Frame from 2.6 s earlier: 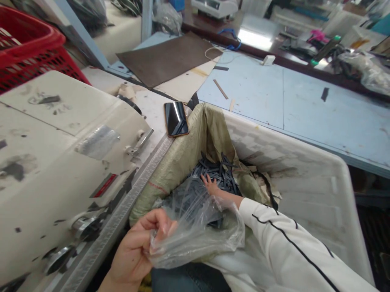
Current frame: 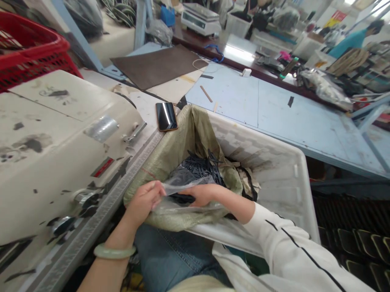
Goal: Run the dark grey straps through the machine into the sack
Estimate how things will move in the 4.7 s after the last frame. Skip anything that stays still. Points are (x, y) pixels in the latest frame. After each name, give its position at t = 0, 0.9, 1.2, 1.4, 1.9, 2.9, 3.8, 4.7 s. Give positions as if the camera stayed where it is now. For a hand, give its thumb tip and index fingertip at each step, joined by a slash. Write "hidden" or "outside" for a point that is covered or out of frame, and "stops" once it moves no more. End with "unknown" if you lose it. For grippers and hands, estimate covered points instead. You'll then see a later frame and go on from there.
clear plastic bag: (188, 197) (187, 188) (185, 187) (185, 187) (182, 191) (175, 190) (172, 194) (182, 192)
bunch of dark grey straps: hidden (196, 168) (192, 163) (191, 164) (192, 167) (193, 176) hidden hidden
left hand: (164, 182)/(164, 195) (158, 186)/(157, 200) (159, 187)/(158, 202) (158, 187)/(157, 203) (160, 181)/(168, 175) (158, 175)/(165, 166) (161, 183)/(173, 184) (160, 183)/(161, 197)

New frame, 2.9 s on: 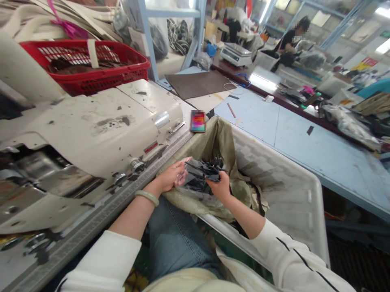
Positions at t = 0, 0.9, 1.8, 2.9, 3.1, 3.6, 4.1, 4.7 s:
clear plastic bag: (195, 178) (194, 179) (203, 179) (199, 175) (199, 174) (199, 176) (197, 179) (197, 181)
bunch of dark grey straps: hidden hidden hidden (205, 171) (204, 169) (203, 171) (210, 172) (222, 164)
left hand: (187, 162)/(190, 158) (189, 168)/(196, 172) (188, 167)/(186, 179) (187, 167)/(186, 179) (187, 167)/(186, 180) (187, 166)/(195, 171) (187, 163)/(195, 164) (187, 161)/(190, 156)

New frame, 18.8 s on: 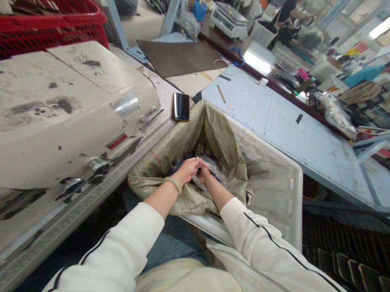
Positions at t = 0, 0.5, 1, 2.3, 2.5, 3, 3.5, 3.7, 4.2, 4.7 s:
clear plastic bag: (210, 174) (207, 175) (245, 162) (232, 175) (234, 171) stops
green woven sack: (195, 158) (195, 158) (195, 158) (193, 157) (188, 160) (184, 161) (185, 161) (185, 161) (183, 161) (177, 155)
left hand: (203, 158)/(204, 166) (200, 153)/(205, 157) (240, 139)/(250, 141) (219, 195)/(216, 184) (197, 200)/(188, 193) (192, 201)/(187, 204) stops
right hand: (189, 168)/(190, 165) (220, 175)/(224, 173) (266, 137)/(265, 143) (236, 177)/(235, 178) (202, 171)/(201, 171) (203, 180)/(205, 177) (197, 160)/(200, 158) (191, 169)/(193, 167) (187, 160)/(189, 157) (184, 184)/(188, 175)

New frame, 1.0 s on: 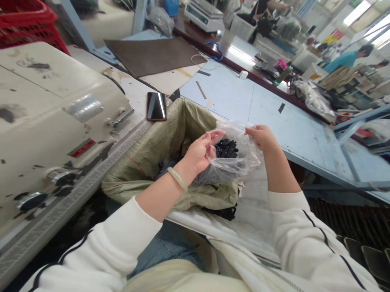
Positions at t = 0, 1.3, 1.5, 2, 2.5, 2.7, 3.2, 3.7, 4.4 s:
clear plastic bag: (230, 156) (221, 170) (222, 165) stops
green woven sack: (171, 154) (169, 157) (169, 160) (166, 162) (168, 161) (168, 161) (166, 161) (151, 156) (154, 157)
bunch of dark grey straps: (166, 166) (166, 166) (166, 166) (166, 166) (166, 166) (166, 166) (166, 166) (160, 173) (158, 177)
left hand: (213, 133)/(221, 134) (202, 192)/(199, 181) (181, 199)/(172, 193) (173, 201)/(170, 205) stops
right hand: (245, 129)/(245, 134) (220, 171)/(219, 172) (187, 170)/(186, 170) (192, 178)/(194, 176) (185, 160)/(188, 157) (179, 169)/(181, 166) (175, 160)/(176, 157) (172, 185)/(177, 175) (162, 190)/(163, 173)

